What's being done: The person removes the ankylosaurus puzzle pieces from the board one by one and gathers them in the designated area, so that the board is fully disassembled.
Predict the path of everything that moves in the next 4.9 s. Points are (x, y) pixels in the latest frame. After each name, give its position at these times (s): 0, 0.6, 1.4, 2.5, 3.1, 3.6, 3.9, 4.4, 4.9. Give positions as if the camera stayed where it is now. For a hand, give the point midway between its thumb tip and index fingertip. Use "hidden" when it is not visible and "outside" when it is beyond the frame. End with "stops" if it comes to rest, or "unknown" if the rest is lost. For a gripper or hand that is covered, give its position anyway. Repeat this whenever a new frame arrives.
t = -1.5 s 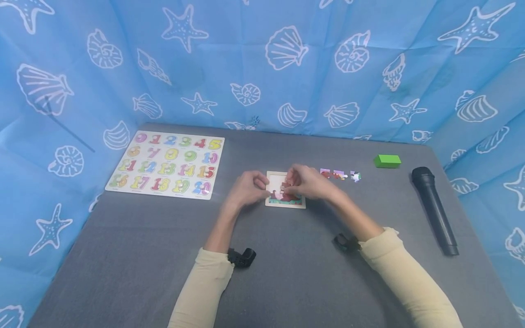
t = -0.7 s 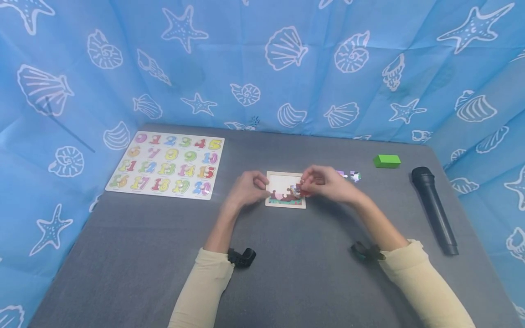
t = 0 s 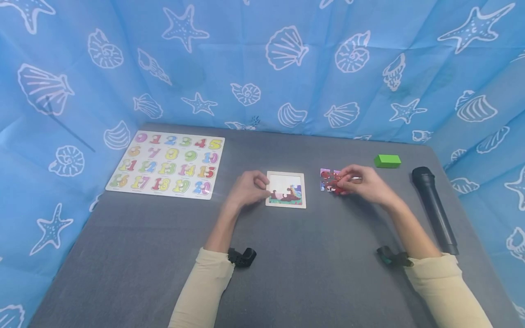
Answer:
purple and blue edge puzzle piece: (297, 190) (297, 190) (297, 190) (296, 190) (295, 190) (295, 190) (296, 190) (307, 188) (338, 184)
left hand: (274, 190) (274, 190) (275, 190) (290, 202) stops
right hand: (344, 183) (347, 186) (341, 187) (298, 190) (299, 190) (301, 191) (302, 192) (310, 191) (344, 187)

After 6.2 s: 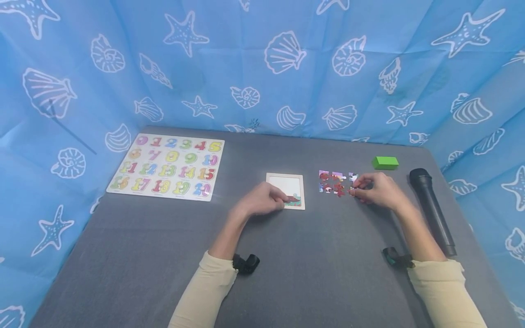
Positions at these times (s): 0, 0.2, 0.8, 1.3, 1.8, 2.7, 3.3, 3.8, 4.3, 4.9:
green and brown corner puzzle piece: hidden hidden hidden (273, 197) (274, 197) (280, 196) (316, 192) (326, 199) stops
left hand: (289, 203) (289, 204) (295, 210) (300, 221) (299, 228) stops
right hand: (358, 192) (356, 191) (325, 192) (286, 193) (280, 198) (288, 191) (323, 190) (332, 198) stops

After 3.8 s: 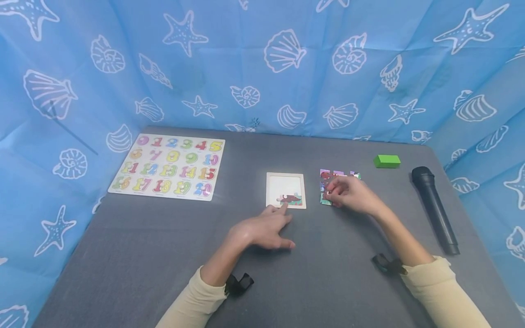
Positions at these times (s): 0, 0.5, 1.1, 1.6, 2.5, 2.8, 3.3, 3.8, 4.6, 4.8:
brown, pink and green edge puzzle piece: (285, 199) (285, 199) (285, 199) (285, 199) (285, 200) (285, 199) (285, 199) (287, 198) (331, 196) (339, 197)
right hand: (333, 197) (332, 198) (329, 197) (316, 195) (288, 196) (288, 199) (289, 200) (292, 196) (335, 194) (343, 196)

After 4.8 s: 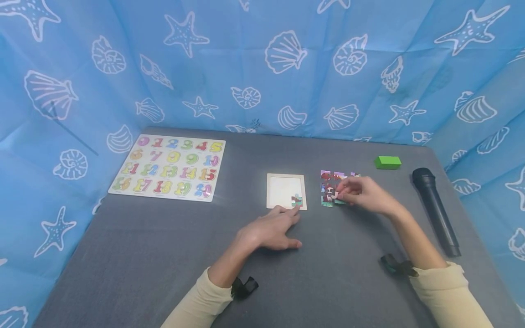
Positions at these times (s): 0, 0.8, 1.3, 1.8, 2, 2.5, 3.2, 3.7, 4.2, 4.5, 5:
teal and brown corner puzzle piece: (297, 200) (297, 200) (297, 200) (297, 200) (297, 200) (297, 201) (298, 200) (319, 198) (347, 198) (359, 201) (361, 206)
left hand: (307, 229) (307, 228) (305, 222) (287, 201) (274, 194) (268, 197) (270, 198) unknown
right hand: (344, 197) (346, 203) (339, 201) (316, 201) (308, 201) (303, 201) (305, 199) (326, 197) (350, 197) (363, 200) (367, 203)

